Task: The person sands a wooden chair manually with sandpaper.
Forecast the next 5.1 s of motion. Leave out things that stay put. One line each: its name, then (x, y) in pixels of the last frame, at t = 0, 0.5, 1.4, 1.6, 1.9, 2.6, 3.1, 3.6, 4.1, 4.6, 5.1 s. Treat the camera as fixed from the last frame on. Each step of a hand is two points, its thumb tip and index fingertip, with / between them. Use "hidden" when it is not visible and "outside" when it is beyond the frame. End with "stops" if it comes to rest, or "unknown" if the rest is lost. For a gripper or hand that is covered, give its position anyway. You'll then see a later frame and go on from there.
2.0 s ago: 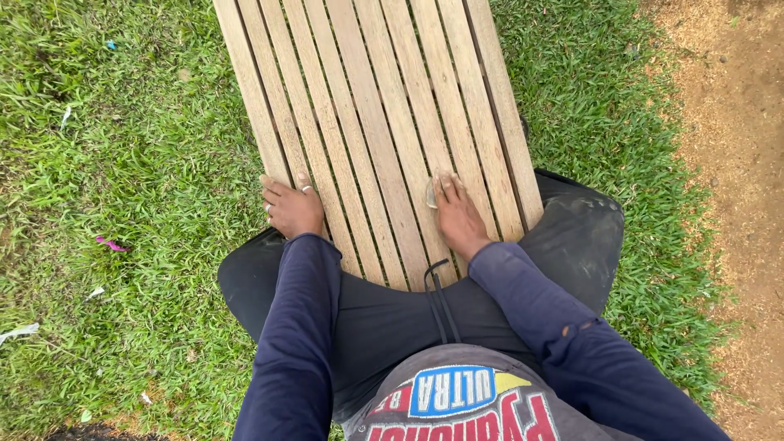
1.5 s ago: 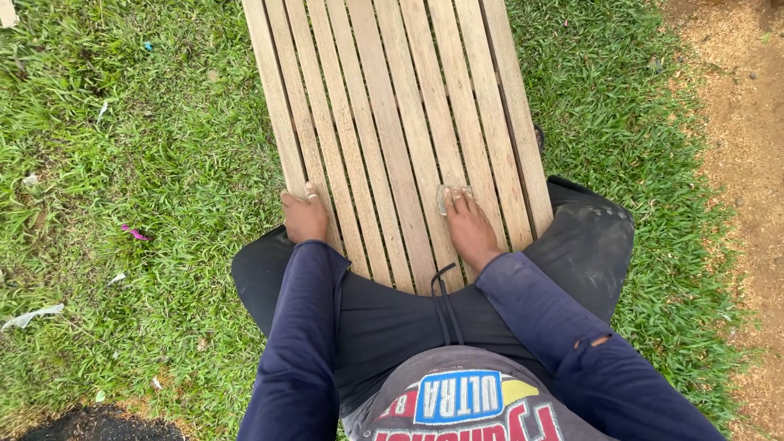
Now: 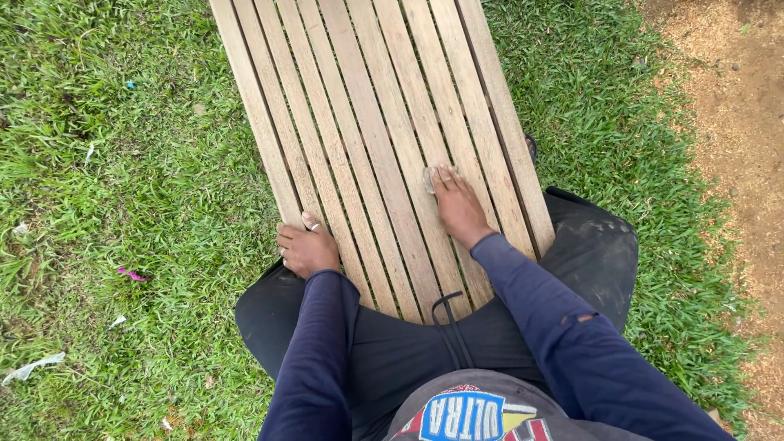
small folded piece of sandpaper: (439, 179) (449, 205) (443, 181) (425, 127) (434, 196) (428, 233) (403, 184) (382, 177) (382, 176) (398, 214) (408, 240)
right hand: (448, 198)/(435, 171) (460, 225)/(447, 196) (450, 196)/(440, 173) (431, 140)/(423, 120) (442, 213)/(429, 188) (447, 246)/(422, 222) (414, 199)/(396, 175) (395, 193)/(378, 170) (392, 189)/(373, 167) (413, 226)/(392, 205) (428, 250)/(402, 226)

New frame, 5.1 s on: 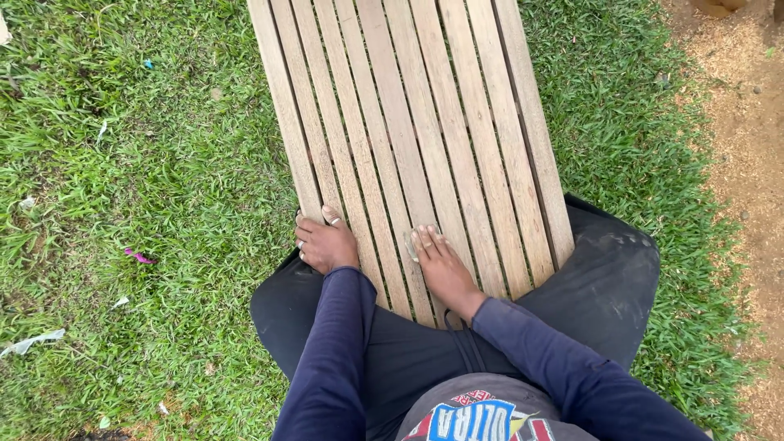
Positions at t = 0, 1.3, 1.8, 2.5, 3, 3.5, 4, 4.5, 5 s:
small folded piece of sandpaper: (421, 241) (412, 228) (398, 209) (402, 218) (390, 159) (383, 144) (397, 180) (410, 223) (398, 190)
right hand: (440, 253)/(415, 227) (432, 243)/(409, 217) (418, 224)/(396, 199) (416, 229)/(397, 204) (397, 171)/(384, 148) (392, 162)/(380, 138) (408, 196)/(393, 171) (424, 237)/(405, 216) (415, 205)/(393, 183)

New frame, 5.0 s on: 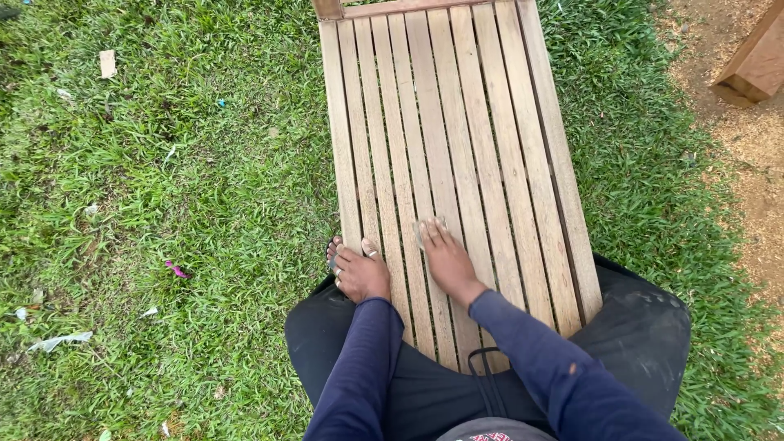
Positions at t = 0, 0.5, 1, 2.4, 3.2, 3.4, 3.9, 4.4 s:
small folded piece of sandpaper: (428, 232) (412, 186) (403, 198) (401, 199) (408, 225) (427, 271) (416, 236) (406, 211)
right hand: (442, 248)/(424, 224) (417, 198)/(409, 177) (410, 211)/(399, 188) (407, 214)/(397, 191) (420, 238)/(406, 215) (443, 291)/(424, 263) (430, 254)/(411, 227) (411, 224)/(402, 203)

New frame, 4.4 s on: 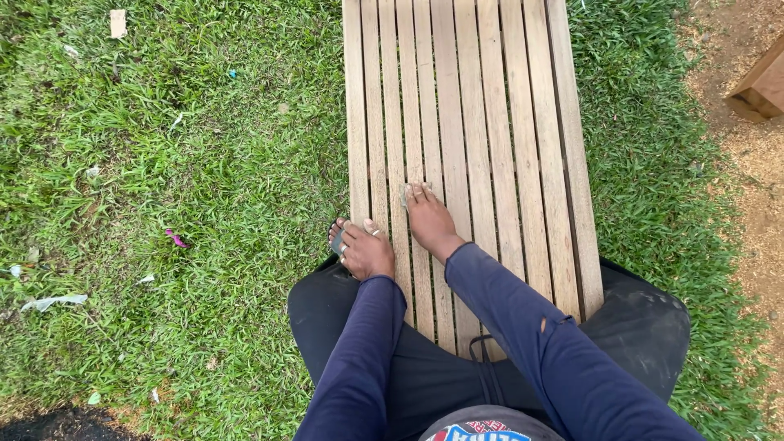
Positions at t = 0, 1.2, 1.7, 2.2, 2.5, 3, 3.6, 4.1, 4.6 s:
small folded piece of sandpaper: (414, 196) (412, 192) (417, 225) (424, 241) (414, 175) (420, 181) (426, 207) (435, 234) (428, 221)
right hand: (418, 209)/(411, 188) (418, 210)/(409, 185) (425, 241)/(415, 216) (433, 260)/(422, 235) (416, 190)/(411, 167) (425, 199)/(417, 174) (431, 222)/(421, 198) (442, 251)/(431, 223) (440, 241)/(424, 213)

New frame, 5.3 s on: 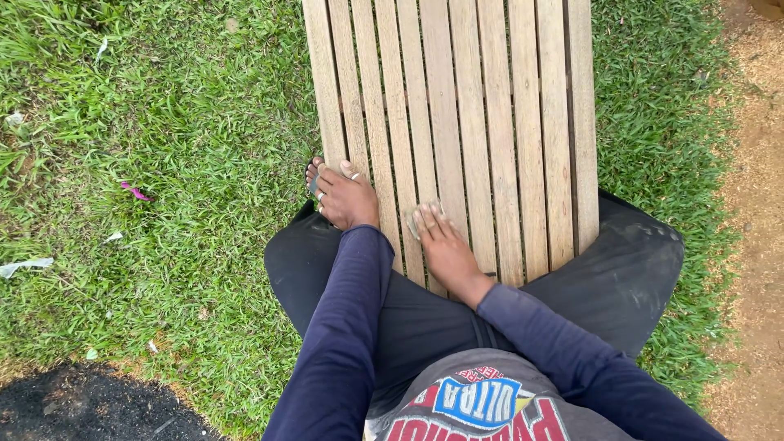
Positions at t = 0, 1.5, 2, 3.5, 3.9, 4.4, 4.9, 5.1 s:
small folded piece of sandpaper: (421, 220) (437, 195) (439, 218) (439, 196) (438, 172) (442, 191) (446, 226) (436, 165)
right hand: (441, 239)/(419, 212) (455, 217)/(432, 187) (460, 240)/(434, 211) (439, 214)/(434, 186) (444, 188)/(433, 161) (453, 212)/(439, 182) (459, 247)/(442, 216) (443, 185)/(431, 154)

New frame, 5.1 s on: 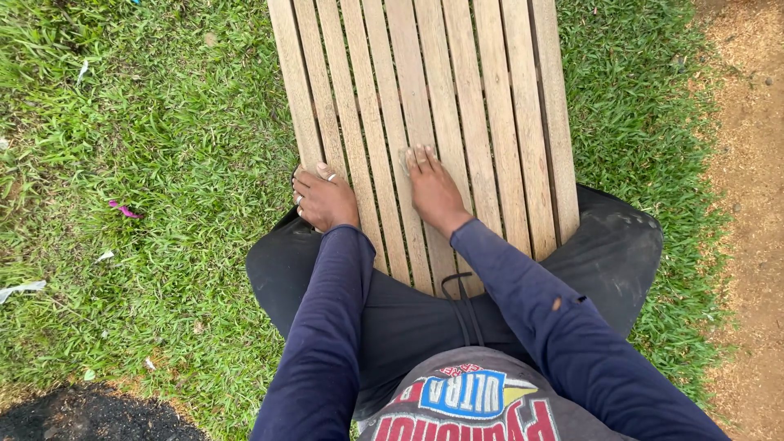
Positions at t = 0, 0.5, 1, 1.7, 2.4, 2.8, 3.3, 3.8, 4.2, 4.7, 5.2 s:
small folded piece of sandpaper: (416, 159) (420, 204) (423, 229) (404, 172) (393, 124) (405, 167) (406, 159) (395, 99) (394, 166) (393, 175) (382, 144)
left hand: (321, 165)/(297, 172) (321, 166)/(297, 172) (323, 167)/(299, 174) (321, 169)/(296, 173) (322, 167)/(301, 176) (325, 168)/(303, 175) (317, 242)/(294, 225) (318, 276)/(303, 263) stops
right hand: (425, 180)/(412, 149) (433, 225)/(414, 194) (437, 251)/(420, 220) (417, 189)/(400, 162) (401, 139)/(390, 114) (418, 184)/(400, 155) (415, 174)/(401, 150) (400, 119)/(390, 90) (405, 183)/(389, 158) (404, 188)/(389, 163) (394, 165)/(375, 135)

